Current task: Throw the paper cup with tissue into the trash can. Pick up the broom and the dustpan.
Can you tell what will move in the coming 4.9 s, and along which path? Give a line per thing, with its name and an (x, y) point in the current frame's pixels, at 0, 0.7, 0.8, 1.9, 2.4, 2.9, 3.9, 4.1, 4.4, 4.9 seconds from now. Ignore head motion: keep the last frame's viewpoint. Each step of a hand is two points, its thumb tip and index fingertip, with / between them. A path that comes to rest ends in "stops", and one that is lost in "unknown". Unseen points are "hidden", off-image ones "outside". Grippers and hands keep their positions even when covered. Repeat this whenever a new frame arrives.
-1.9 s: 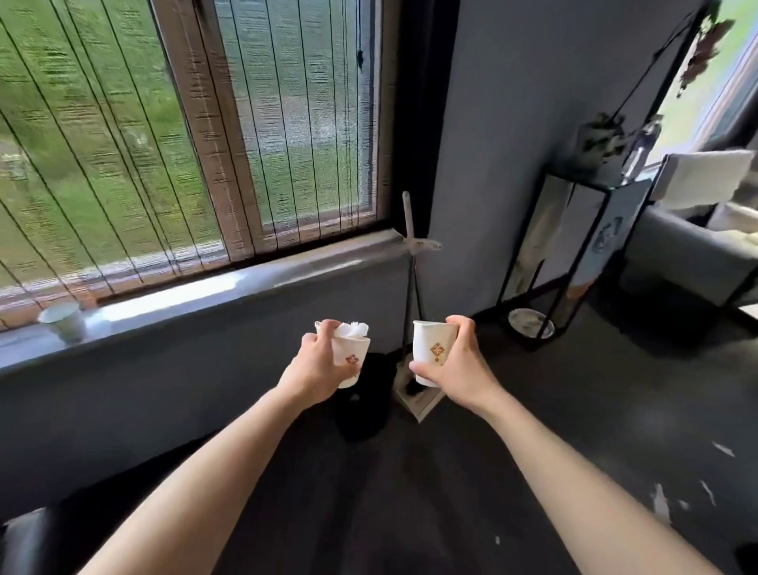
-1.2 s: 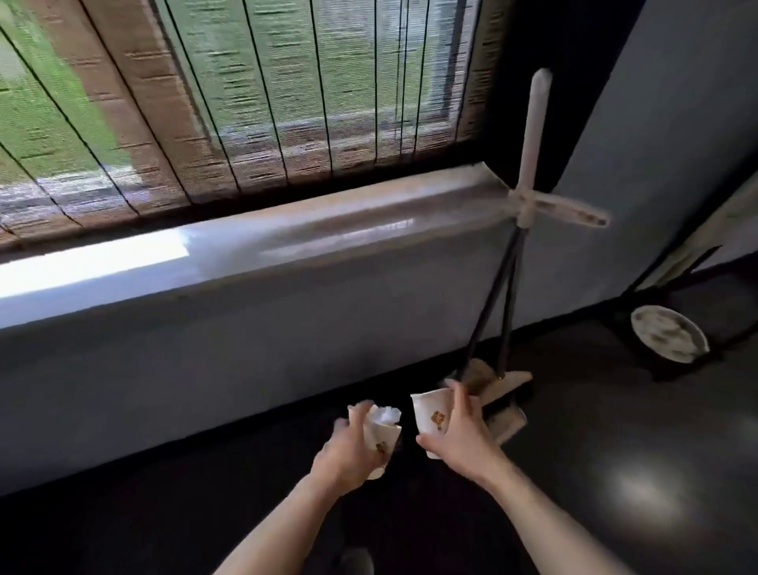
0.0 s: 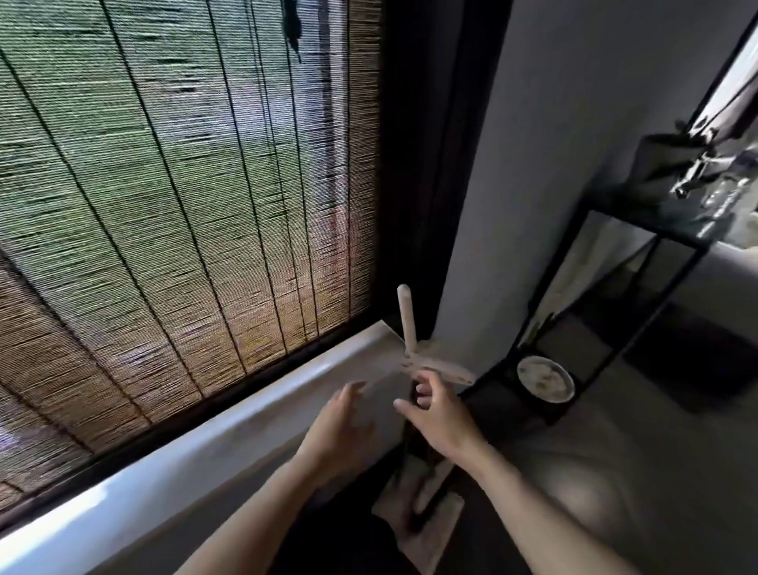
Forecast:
broom with metal pole and cream grip: (416, 397) (413, 393) (412, 394) (483, 408) (578, 409) (738, 533) outside outside outside outside
long-handled beige dustpan: (417, 516) (417, 516) (417, 516) (459, 431) (503, 454) (611, 555) outside outside outside outside
left hand: (371, 422)/(362, 381) (391, 353)/(374, 333) (398, 353)/(382, 332) (474, 372)/(466, 375) (539, 390)/(515, 395) (643, 498)/(645, 480) outside outside outside/(743, 548) outside/(753, 565)
right hand: (394, 399)/(409, 371) (387, 303)/(390, 281) (392, 303)/(391, 290) (528, 309)/(531, 293) (718, 292)/(730, 265) outside outside outside outside outside

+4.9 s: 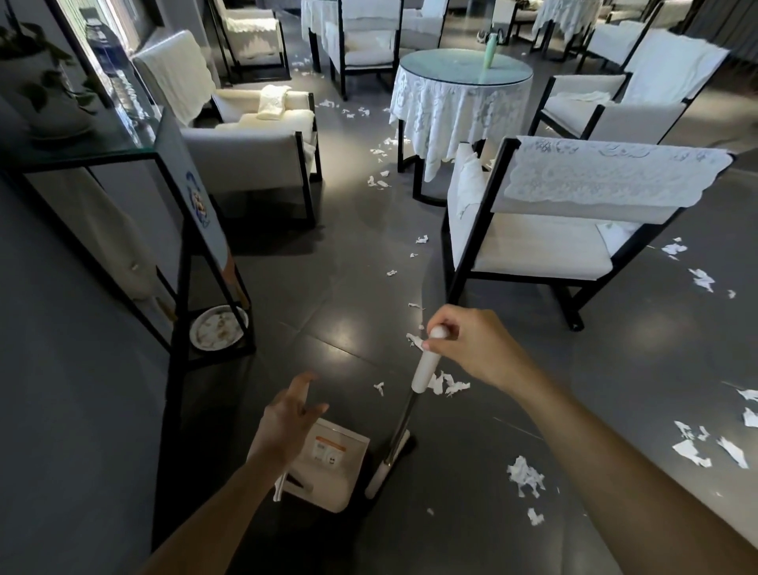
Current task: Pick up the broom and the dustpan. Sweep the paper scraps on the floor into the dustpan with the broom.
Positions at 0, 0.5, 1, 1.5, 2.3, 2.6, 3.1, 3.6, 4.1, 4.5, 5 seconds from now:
broom with metal pole and cream grip: (406, 413) (421, 403) (452, 430) (465, 462) (449, 574) (570, 573) outside outside outside outside outside
long-handled beige dustpan: (322, 465) (336, 468) (328, 493) (332, 492) (368, 530) (457, 564) outside outside outside outside outside
left hand: (323, 401)/(315, 374) (328, 402)/(320, 375) (347, 420)/(341, 389) (350, 425)/(346, 393) (389, 492)/(395, 452) (479, 508)/(493, 470) outside outside outside outside outside
right hand: (422, 345)/(430, 341) (437, 343)/(431, 329) (480, 368)/(489, 380) (522, 474)/(522, 477) outside outside outside outside outside outside outside

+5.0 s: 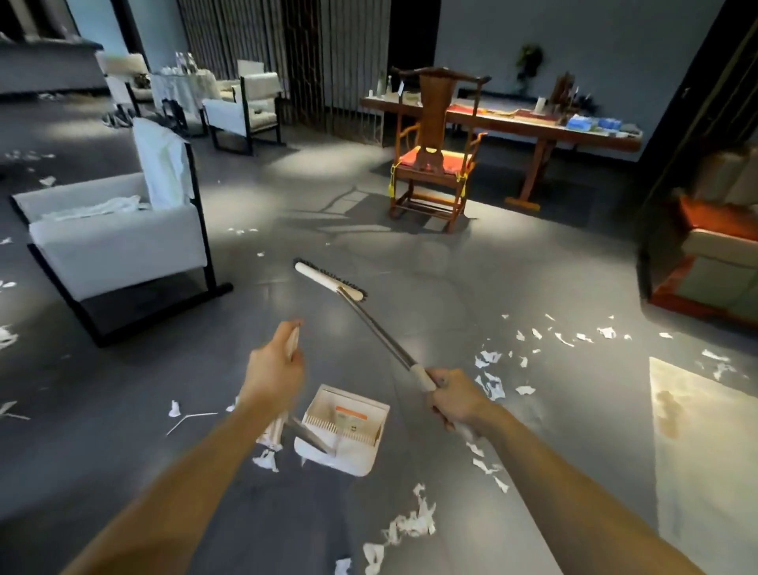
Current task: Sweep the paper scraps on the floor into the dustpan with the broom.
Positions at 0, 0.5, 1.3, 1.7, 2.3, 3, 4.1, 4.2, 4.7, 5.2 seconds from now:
broom with metal pole and cream grip: (393, 346) (371, 206) (301, 141) (273, 127) (219, 105) (163, 88) (95, 79) (90, 79) (59, 72) (23, 65)
long-handled beige dustpan: (342, 430) (340, 258) (286, 158) (261, 137) (211, 116) (159, 98) (90, 82) (86, 83) (56, 74) (26, 71)
left hand: (289, 352)/(301, 326) (305, 216)/(310, 204) (262, 136)/(265, 130) (237, 120)/(238, 116) (192, 100)/(190, 98) (138, 86)/(136, 82) (72, 73)/(70, 69) (67, 73)/(65, 69) (37, 65)/(36, 61) (4, 62)/(1, 59)
right hand: (430, 395)/(421, 394) (393, 233)/(388, 233) (317, 154)/(311, 151) (283, 133)/(282, 137) (229, 113)/(227, 111) (176, 95)/(174, 93) (107, 82)/(105, 84) (102, 82)/(99, 83) (72, 75)/(68, 76) (33, 67)/(32, 69)

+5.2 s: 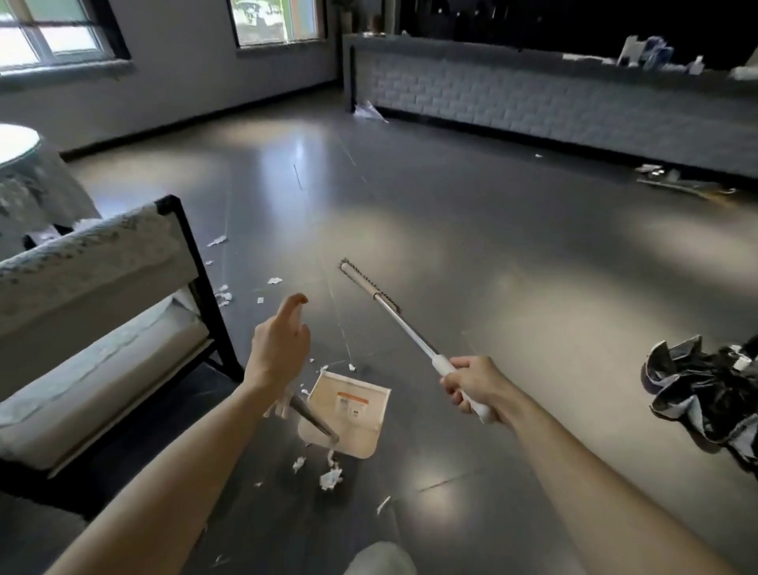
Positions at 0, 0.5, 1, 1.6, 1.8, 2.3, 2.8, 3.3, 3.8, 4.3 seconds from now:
broom with metal pole and cream grip: (415, 337) (382, 192) (335, 129) (255, 103) (229, 102) (172, 95) (120, 92) (70, 85) (26, 98) outside
long-handled beige dustpan: (343, 414) (358, 232) (328, 162) (258, 124) (234, 117) (184, 108) (139, 101) (98, 93) (53, 93) (17, 102)
left hand: (296, 325)/(306, 300) (319, 184)/(320, 172) (295, 132)/(291, 125) (224, 103)/(220, 97) (202, 101)/(198, 95) (155, 98)/(148, 95) (108, 92)/(102, 90) (67, 86)/(59, 85) (30, 89)/(21, 89) (12, 102)/(3, 102)
right hand: (443, 375)/(435, 373) (410, 211)/(403, 212) (356, 142)/(352, 139) (275, 110)/(271, 108) (248, 107)/(244, 109) (190, 97)/(187, 101) (137, 94)/(135, 94) (85, 86)/(85, 86) (40, 95)/(41, 101) outside

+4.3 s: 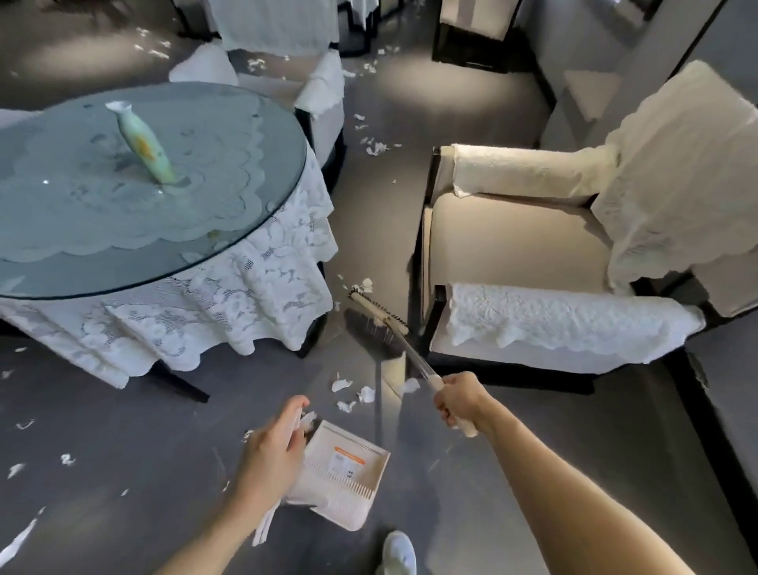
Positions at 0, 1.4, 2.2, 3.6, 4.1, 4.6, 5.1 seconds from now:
broom with metal pole and cream grip: (416, 358) (395, 257) (379, 274) (362, 233) (378, 289) (374, 420) (401, 518)
long-handled beige dustpan: (339, 474) (337, 316) (328, 297) (339, 227) (317, 306) (272, 476) outside
pile of white paper scraps: (352, 392) (352, 392) (348, 282) (354, 244) (341, 289) (316, 417) (304, 542)
left hand: (296, 434)/(305, 406) (296, 272)/(302, 252) (285, 267)/(296, 246) (310, 225)/(319, 204) (284, 281)/(292, 263) (211, 446)/(221, 418) outside
right hand: (445, 403)/(435, 400) (415, 283)/(411, 286) (394, 297)/(393, 298) (378, 255)/(374, 253) (394, 312)/(394, 309) (407, 463)/(398, 466) outside/(428, 551)

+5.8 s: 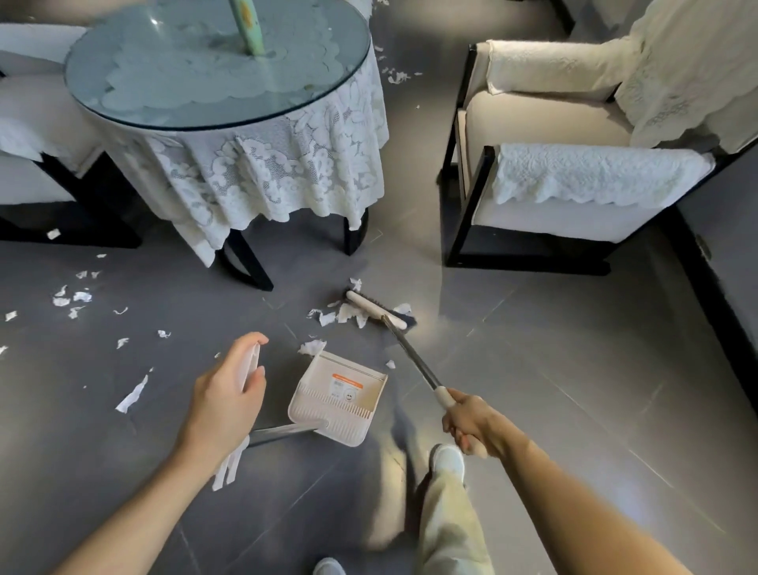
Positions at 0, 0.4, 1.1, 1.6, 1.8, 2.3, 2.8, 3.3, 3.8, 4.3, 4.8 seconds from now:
broom with metal pole and cream grip: (418, 362) (409, 371) (312, 392) (356, 473) (395, 511) (249, 435) (291, 311) (309, 306) (212, 418) (136, 423) (108, 471)
long-handled beige dustpan: (336, 398) (262, 462) (198, 458) (135, 491) (151, 480) (135, 468) (149, 414) (206, 361) (156, 425) (19, 517) outside
pile of white paper scraps: (353, 314) (293, 344) (243, 338) (206, 369) (206, 369) (186, 357) (199, 321) (250, 295) (105, 419) hidden hidden
left hand: (254, 369)/(264, 342) (174, 427)/(185, 399) (127, 421)/(143, 394) (97, 429)/(123, 401) (107, 403)/(130, 376) (105, 393)/(127, 370) (111, 364)/(127, 342) (152, 330)/(164, 309) (106, 366)/(116, 341) outside outside
right hand: (452, 420)/(438, 396) (436, 456)/(438, 411) (318, 454)/(310, 445) outside/(356, 516) outside/(383, 572) (237, 508)/(241, 479) (306, 363)/(302, 347) (335, 345)/(328, 329) (260, 457)/(259, 421) (172, 486)/(180, 429) (118, 549)/(141, 501)

